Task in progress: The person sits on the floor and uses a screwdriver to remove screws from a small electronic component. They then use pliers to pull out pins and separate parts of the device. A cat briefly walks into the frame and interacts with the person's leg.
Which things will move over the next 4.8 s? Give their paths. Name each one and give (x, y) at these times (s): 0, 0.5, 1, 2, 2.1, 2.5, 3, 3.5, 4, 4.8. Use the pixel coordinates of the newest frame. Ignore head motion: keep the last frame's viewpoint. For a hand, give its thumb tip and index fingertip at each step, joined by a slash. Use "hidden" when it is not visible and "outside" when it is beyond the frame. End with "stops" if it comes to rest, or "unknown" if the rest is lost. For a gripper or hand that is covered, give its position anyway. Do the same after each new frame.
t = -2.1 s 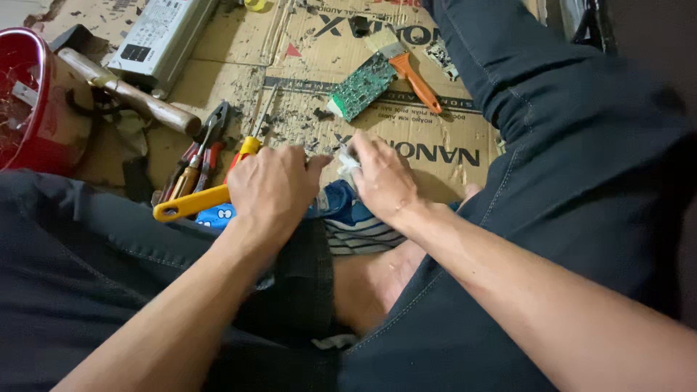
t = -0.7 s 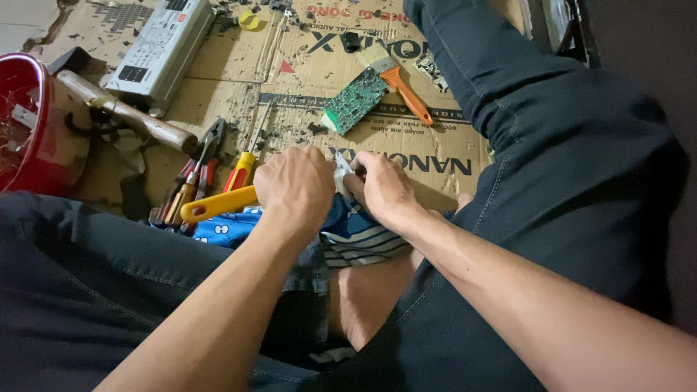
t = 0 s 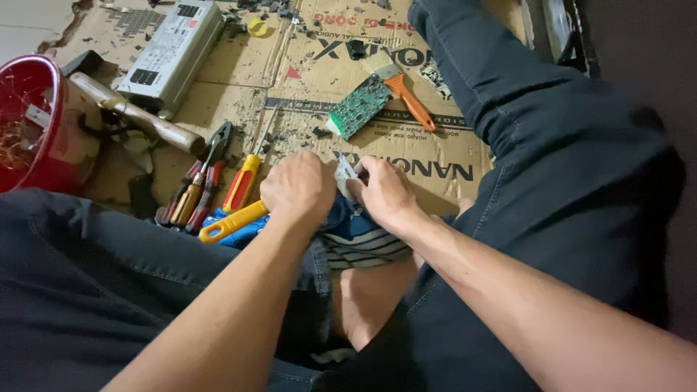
yellow-handled knife: (272, 203) (272, 204) (263, 209) (268, 212) (263, 212) (268, 213) (279, 220) (276, 215) (271, 223) (245, 207)
left hand: (330, 163)/(312, 178) (323, 171)/(321, 190) (315, 179)/(304, 192) (326, 185)/(320, 194) (335, 191)/(328, 202) (319, 186)/(316, 198) (329, 182)/(327, 198) (327, 178)/(319, 193) (320, 188)/(320, 200) (298, 170)/(293, 185)
right hand: (350, 182)/(354, 177) (354, 177)/(351, 174) (340, 193)/(336, 189) (352, 187)/(336, 176) (352, 190)/(340, 174) (349, 187)/(337, 174) (345, 187)/(333, 174) (346, 187)/(338, 179) (348, 191)/(340, 176) (363, 188)/(347, 185)

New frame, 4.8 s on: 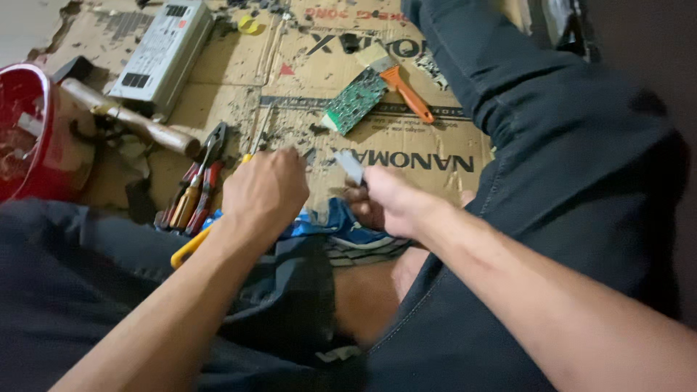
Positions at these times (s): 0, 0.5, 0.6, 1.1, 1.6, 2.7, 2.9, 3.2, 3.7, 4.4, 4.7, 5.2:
yellow-handled knife: (244, 207) (286, 210) (273, 206) (241, 213) (258, 206) (295, 190) (296, 189) (295, 206) (287, 205) (264, 189) (279, 193) (272, 193)
small silver metal piece: (351, 167) (361, 164) (358, 163) (338, 169) (354, 163) (364, 160) (361, 159) (367, 168) (363, 167) (355, 164) (363, 165) (357, 165)
left hand: (296, 167)/(292, 183) (349, 171)/(348, 185) (323, 175)/(325, 191) (296, 175)/(293, 187) (311, 165)/(309, 176) (327, 154)/(321, 168) (330, 153)/(323, 169) (347, 165)/(341, 176) (341, 167)/(336, 179) (319, 156)/(316, 169) (330, 171)/(330, 177) (319, 171)/(318, 173)
right hand: (363, 182)/(346, 181) (358, 182)/(364, 177) (356, 182)/(358, 177) (358, 179)/(344, 190) (358, 184)/(352, 173) (351, 154)/(363, 168) (359, 163)/(371, 179) (350, 168)/(362, 185) (338, 168)/(348, 183) (353, 166)/(369, 183) (343, 165)/(357, 184) (355, 161)/(352, 193)

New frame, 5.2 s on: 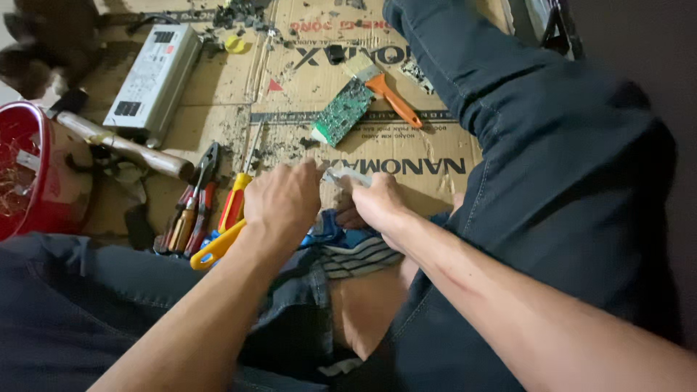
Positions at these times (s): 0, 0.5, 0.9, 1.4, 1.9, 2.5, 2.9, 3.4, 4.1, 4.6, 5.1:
yellow-handled knife: (265, 211) (260, 220) (273, 221) (267, 226) (272, 223) (268, 206) (268, 210) (273, 203) (273, 203) (273, 203) (263, 203)
small silver metal piece: (347, 176) (346, 177) (344, 173) (339, 165) (337, 172) (301, 176) (290, 197) (315, 187) (322, 198) (317, 208) (322, 194)
left hand: (310, 186)/(309, 188) (307, 192)/(306, 201) (323, 186)/(325, 197) (314, 177)/(308, 194) (321, 180)/(320, 188) (312, 165)/(293, 173) (299, 200)/(296, 209) (318, 195)/(318, 208) (315, 197)/(322, 200) (304, 207)/(311, 199) (271, 212)/(261, 197)
right hand: (345, 173)/(346, 205) (352, 176)/(366, 189) (345, 176)/(348, 194) (352, 153)/(346, 185) (346, 162)/(344, 191) (318, 186)/(321, 199) (312, 195)/(316, 204) (306, 180)/(311, 190) (331, 182)/(332, 180) (319, 214)/(326, 205) (334, 199)/(338, 196)

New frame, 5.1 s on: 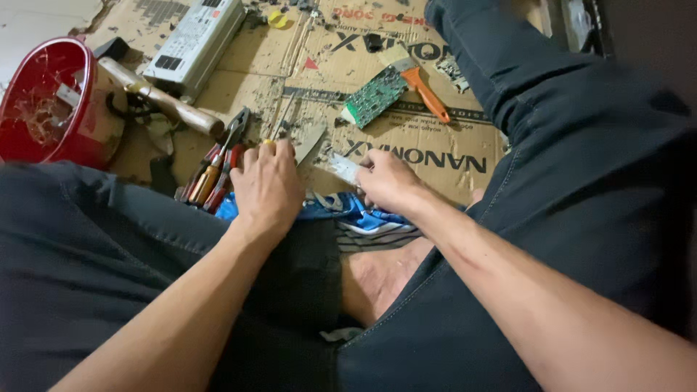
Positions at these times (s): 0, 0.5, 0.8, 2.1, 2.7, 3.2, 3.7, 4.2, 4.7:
yellow-handled knife: (285, 169) (299, 179) (305, 187) (324, 179) (303, 187) (292, 179) (161, 141) (228, 160) (281, 174)
small silver metal piece: (345, 168) (348, 169) (349, 169) (355, 171) (340, 165) (330, 170) (172, 79) hidden hidden
left hand: (292, 178)/(285, 162) (331, 166)/(324, 179) (329, 165)/(317, 181) (351, 163)/(339, 181) (340, 149)/(330, 164) (320, 164)/(313, 168) (184, 67)/(186, 91) (228, 118)/(241, 137) (293, 153)/(298, 159)
right hand: (357, 173)/(360, 173) (356, 176)/(359, 190) (357, 178)/(359, 192) (362, 171)/(359, 180) (342, 154)/(341, 178) (345, 157)/(348, 162) (353, 148)/(354, 172) (370, 116)/(364, 141) (368, 108)/(374, 111)

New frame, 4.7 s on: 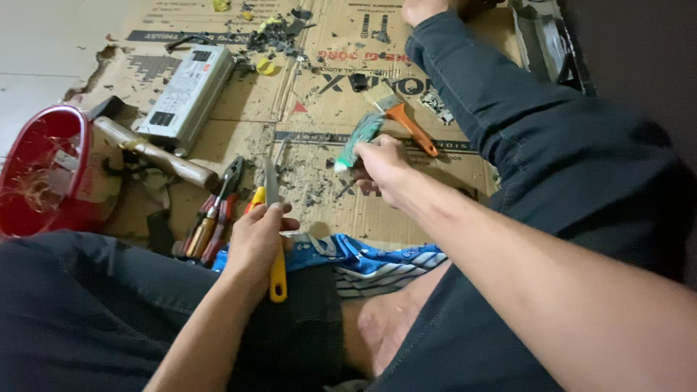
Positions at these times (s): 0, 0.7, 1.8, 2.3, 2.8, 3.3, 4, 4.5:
yellow-handled knife: (274, 229) (286, 243) (244, 204) stops
green circuit board: (359, 142) (354, 176) (345, 191) (335, 203) (336, 204) (336, 202) (330, 198) (318, 190)
wooden-handled screwdriver: (207, 229) (207, 229) (202, 214) (188, 227) (299, 234) (316, 229) (290, 217) (280, 176)
left hand: (285, 206)/(291, 208) (310, 225)/(305, 218) (221, 205)/(221, 194) (219, 215)/(194, 217) (318, 233)/(318, 229) (328, 223)/(338, 222) (294, 215)/(299, 206) (279, 175)/(293, 167)
right hand: (355, 154)/(361, 155) (345, 196)/(372, 172) (336, 209)/(357, 180) (324, 225)/(340, 188) (325, 226)/(347, 197) (326, 220)/(347, 198) (318, 201)/(347, 185) (315, 168)/(328, 186)

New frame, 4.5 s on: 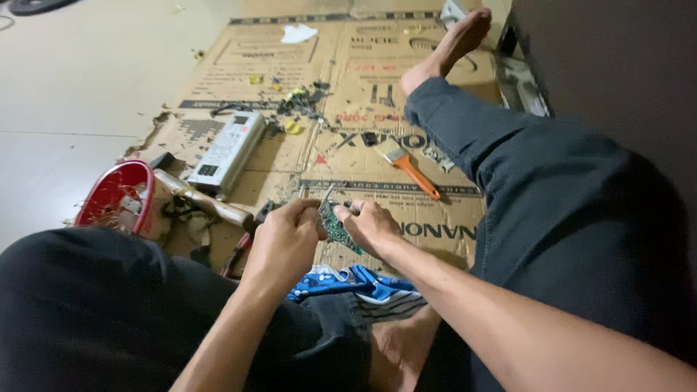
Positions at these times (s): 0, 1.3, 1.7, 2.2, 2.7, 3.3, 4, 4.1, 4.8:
green circuit board: (340, 226) (349, 225) (353, 221) (352, 240) (349, 238) (355, 238) (355, 241) (360, 240) (353, 225)
wooden-handled screwdriver: (316, 212) (337, 192) (358, 198) (353, 225) (347, 231) (349, 239) (351, 238) (349, 237) (349, 231)
left hand: (314, 212)/(324, 206) (340, 196)/(344, 193) (363, 199)/(366, 222) (346, 235)/(355, 239) (340, 246)/(345, 243) (344, 248)/(350, 257) (351, 245)/(354, 252) (350, 248)/(353, 253) (352, 228)/(363, 233)
right hand: (338, 207)/(348, 223) (348, 224)/(359, 231) (365, 224)/(375, 238) (362, 227)/(367, 236) (361, 229)/(371, 225) (366, 255)/(372, 227) (373, 251)/(375, 244) (370, 253)/(371, 240) (363, 221)/(368, 240)

